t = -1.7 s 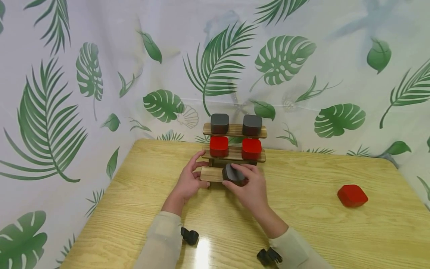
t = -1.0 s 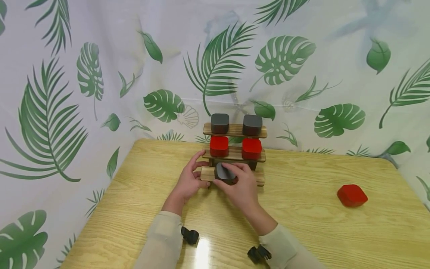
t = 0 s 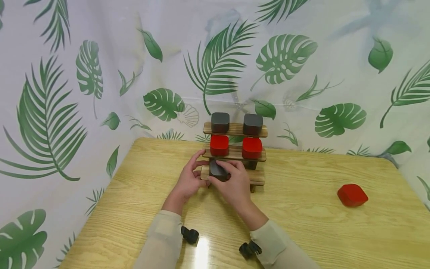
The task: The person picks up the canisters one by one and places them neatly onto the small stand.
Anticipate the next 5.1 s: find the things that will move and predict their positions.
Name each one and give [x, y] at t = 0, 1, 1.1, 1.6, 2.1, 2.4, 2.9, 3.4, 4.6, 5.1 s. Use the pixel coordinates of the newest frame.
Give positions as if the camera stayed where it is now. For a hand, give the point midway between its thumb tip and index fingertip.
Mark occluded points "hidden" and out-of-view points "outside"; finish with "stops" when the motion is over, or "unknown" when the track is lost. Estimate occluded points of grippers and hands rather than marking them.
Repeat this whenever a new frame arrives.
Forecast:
right hand: [219, 167] [218, 166] [218, 166] [219, 166] [226, 167] [230, 168] [239, 169] [247, 169] [269, 168] [282, 168]

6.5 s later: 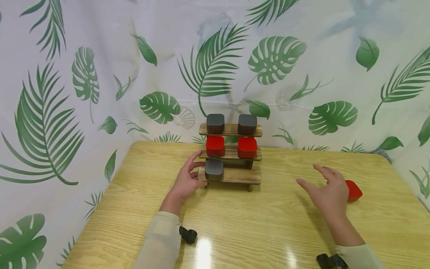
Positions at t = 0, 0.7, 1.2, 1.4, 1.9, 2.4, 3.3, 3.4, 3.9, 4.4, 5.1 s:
red square canister: [351, 191] [351, 191] [351, 191] [351, 191] [346, 189] [345, 189] [340, 185] [339, 184] [332, 182] [325, 182] [315, 181]
right hand: [305, 169] [323, 171] [331, 173] [334, 175] [335, 180] [334, 182] [330, 178] [329, 177] [322, 176] [316, 176] [307, 175]

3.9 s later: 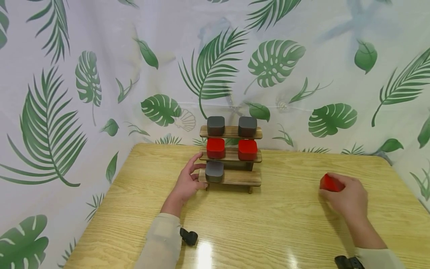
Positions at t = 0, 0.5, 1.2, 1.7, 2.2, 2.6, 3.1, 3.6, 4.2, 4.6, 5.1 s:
red square canister: [332, 184] [325, 183] [314, 183] [305, 182] [293, 180] [285, 179] [277, 178] [270, 178] [264, 176] [259, 175] [255, 174]
right hand: [322, 178] [316, 178] [307, 177] [299, 177] [288, 175] [281, 174] [273, 173] [267, 173] [262, 172] [257, 171] [252, 171]

